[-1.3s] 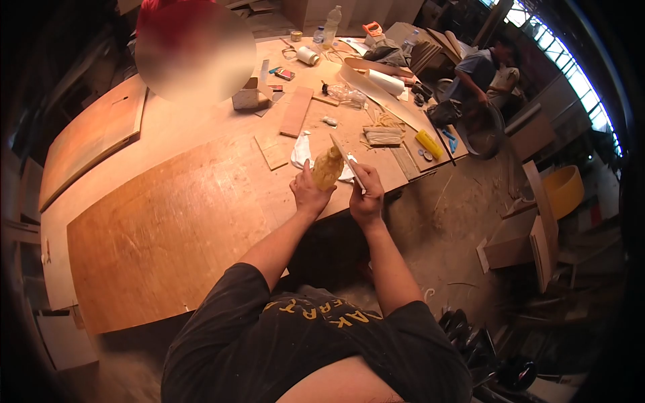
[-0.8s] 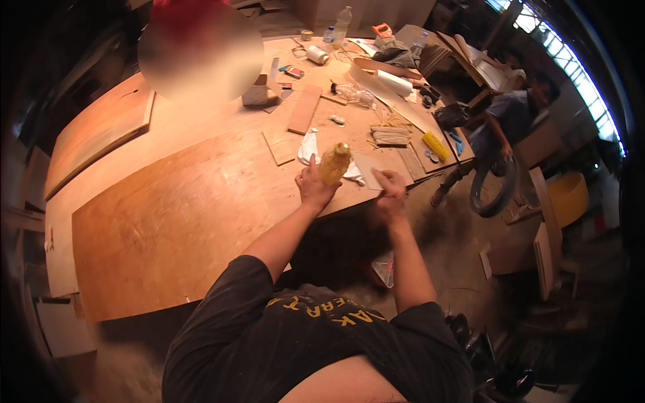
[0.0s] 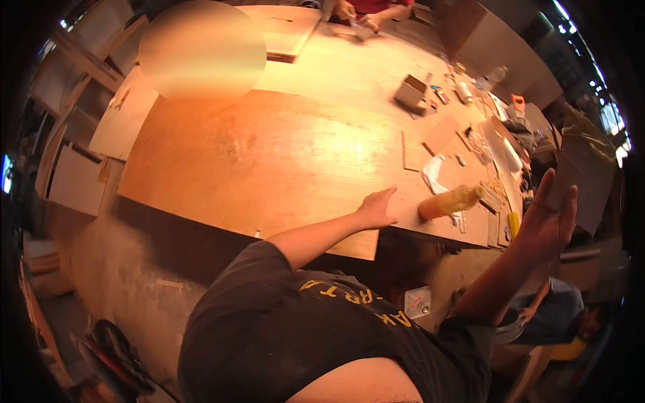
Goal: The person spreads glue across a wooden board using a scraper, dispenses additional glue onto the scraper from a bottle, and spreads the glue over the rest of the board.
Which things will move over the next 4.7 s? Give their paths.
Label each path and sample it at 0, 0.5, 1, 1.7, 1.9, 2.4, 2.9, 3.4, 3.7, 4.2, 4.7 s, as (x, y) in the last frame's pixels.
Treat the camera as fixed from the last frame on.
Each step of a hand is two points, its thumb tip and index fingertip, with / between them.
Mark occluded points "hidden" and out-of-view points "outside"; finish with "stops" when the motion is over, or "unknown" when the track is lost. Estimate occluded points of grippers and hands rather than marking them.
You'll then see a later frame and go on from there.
square flat glue scraper: (584, 171) (299, 110) (241, 116) (131, 117) (131, 130) (109, 187) (159, 91) (148, 144) (124, 185) (229, 109) (165, 229)
left hand: (396, 219)/(393, 185) (196, 216)/(183, 212) (171, 200)/(177, 206) (124, 195)/(132, 201) (123, 199)/(133, 207) (133, 206)/(131, 194) (128, 200)/(145, 203) (126, 203)/(142, 199) (132, 220)/(146, 218) (163, 287)/(176, 296) (167, 274)/(176, 279)
right hand: (569, 198)/(573, 182) (292, 127)/(307, 112) (238, 127)/(249, 117) (131, 120)/(134, 116) (133, 135)/(134, 127) (110, 193)/(112, 187) (163, 90)/(163, 87) (146, 151)/(149, 150) (130, 188)/(133, 188) (234, 119)/(231, 114) (178, 240)/(171, 228)

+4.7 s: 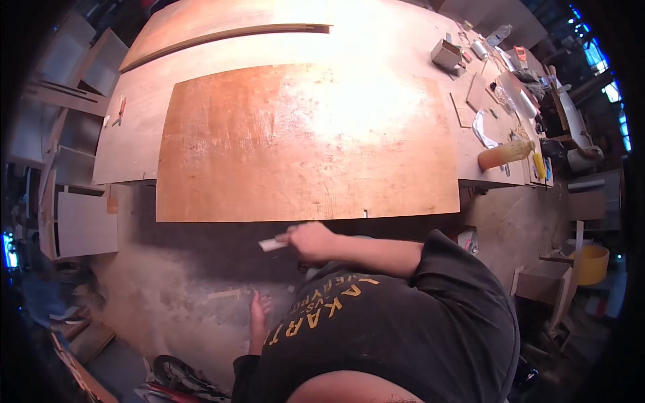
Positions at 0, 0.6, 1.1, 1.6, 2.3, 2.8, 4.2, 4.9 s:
square flat glue scraper: (275, 243) (323, 76) (336, 183) (377, 152) (423, 85) (451, 193) (527, 199) (535, 204)
left hand: (254, 290)/(260, 291) (299, 321)/(304, 322) (290, 298)/(292, 297) (299, 306)/(298, 308) (332, 298)/(326, 301) (320, 228)/(320, 234) (415, 207)/(400, 217) (489, 195)/(482, 188)
right hand: (301, 249)/(281, 239) (335, 81)/(326, 80) (349, 188)/(346, 187) (393, 167)/(381, 155) (433, 94)/(424, 85) (461, 204)/(451, 193) (530, 209)/(525, 196) (538, 216)/(533, 201)

